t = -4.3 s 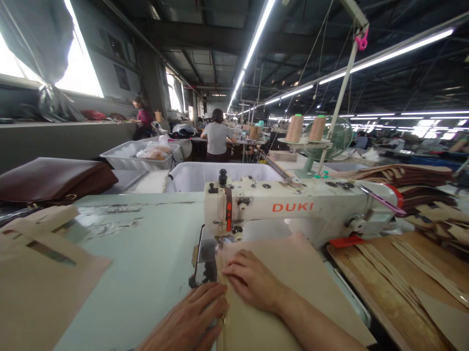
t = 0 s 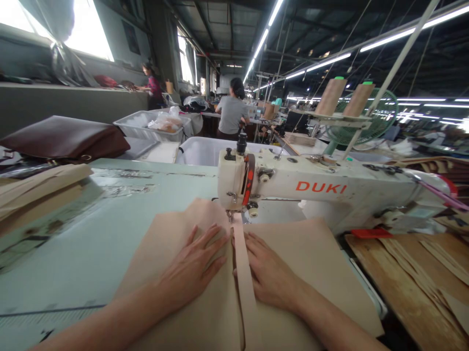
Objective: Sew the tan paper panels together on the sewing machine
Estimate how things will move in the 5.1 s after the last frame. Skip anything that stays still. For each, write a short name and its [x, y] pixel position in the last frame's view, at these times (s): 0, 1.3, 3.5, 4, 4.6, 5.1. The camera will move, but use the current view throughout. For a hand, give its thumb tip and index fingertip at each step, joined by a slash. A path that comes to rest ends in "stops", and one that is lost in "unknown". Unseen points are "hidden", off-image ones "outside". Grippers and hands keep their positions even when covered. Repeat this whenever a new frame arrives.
plain tan rectangular panel: [308, 278] [301, 247] hidden hidden [309, 279] [311, 285]
tan panel with zipper slot: [187, 283] [193, 250] [174, 244] [179, 243] [186, 243] [179, 260]
tan zipper strip: [238, 292] [238, 256] hidden hidden [239, 287] [237, 300]
right hand: [240, 272]/[227, 247] [241, 240]/[233, 225] unknown

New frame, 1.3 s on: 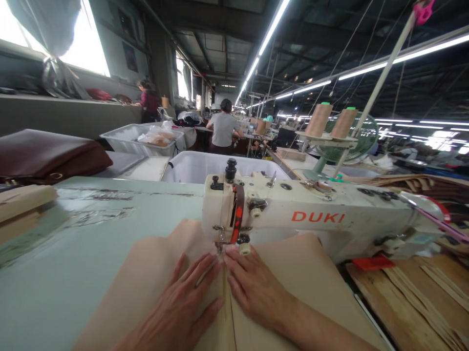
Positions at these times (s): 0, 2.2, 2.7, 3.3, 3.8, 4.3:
plain tan rectangular panel: [300, 288] hidden hidden [314, 342] outside [315, 345]
tan panel with zipper slot: [172, 292] [148, 287] [155, 285] [164, 284] [153, 309] [156, 338]
tan zipper strip: [227, 302] hidden hidden outside outside [227, 350]

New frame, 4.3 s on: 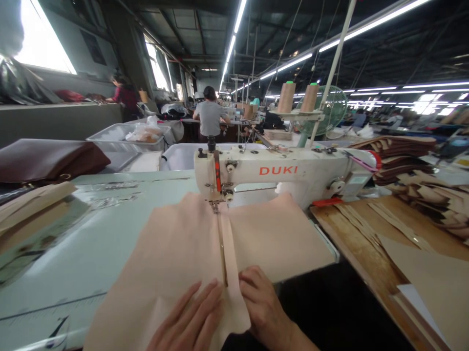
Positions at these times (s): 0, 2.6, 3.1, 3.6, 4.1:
plain tan rectangular panel: [275, 241] [265, 216] [270, 214] [268, 209] [264, 203]
tan panel with zipper slot: [180, 273] [185, 242] [184, 243] [183, 234] [180, 223]
tan zipper strip: [222, 249] [219, 225] [218, 222] [217, 217] [217, 210]
left hand: [201, 321]/[226, 308] [210, 260]/[224, 245] [217, 275]/[225, 242] [213, 254]/[224, 229] [213, 258]/[219, 216]
right hand: [234, 302]/[231, 311] [222, 217]/[223, 219] [220, 207]/[225, 208] [227, 218]/[217, 215] [229, 217]/[218, 213]

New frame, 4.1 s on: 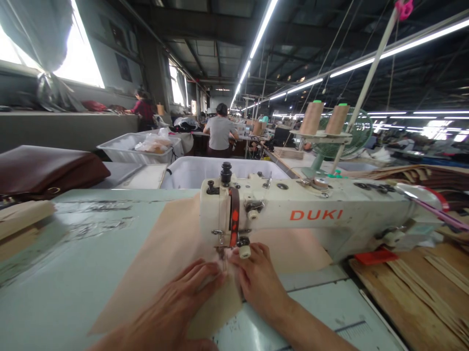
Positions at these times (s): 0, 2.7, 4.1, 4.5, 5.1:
plain tan rectangular panel: [289, 252] [273, 289] outside [248, 342] [232, 287]
tan panel with zipper slot: [174, 258] [258, 247] [272, 272] [276, 279] [265, 253]
tan zipper strip: [224, 258] [262, 257] [276, 297] [277, 299] [261, 271]
left hand: outside/[228, 277] [230, 292]/[239, 263] [214, 295]/[230, 293] [218, 303]/[234, 293] [211, 266]/[219, 263]
right hand: [240, 267]/[225, 262] [456, 185]/[423, 192] unknown

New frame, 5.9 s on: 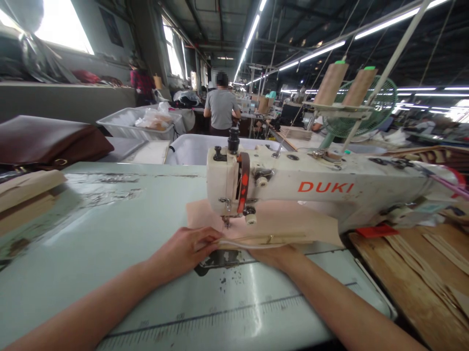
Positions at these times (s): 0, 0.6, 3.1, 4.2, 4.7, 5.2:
tan panel with zipper slot: [270, 223] [263, 217] [259, 219] hidden hidden [277, 215]
tan zipper strip: [265, 238] [278, 223] [266, 226] hidden hidden hidden
left hand: [218, 246]/[224, 241] [219, 266]/[230, 237] [223, 264]/[235, 241] unknown
right hand: [249, 238]/[233, 234] [245, 250]/[242, 231] [452, 203]/[426, 184] unknown

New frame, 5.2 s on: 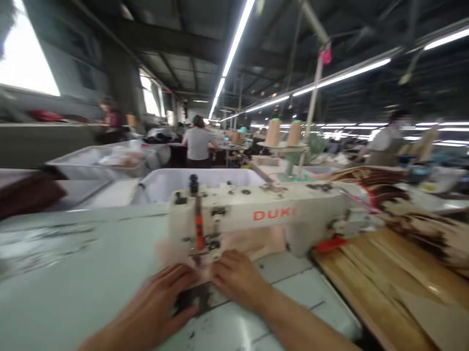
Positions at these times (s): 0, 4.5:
tan panel with zipper slot: [242, 246] outside
left hand: [196, 307]/[203, 280] outside
right hand: [203, 282]/[209, 280] outside

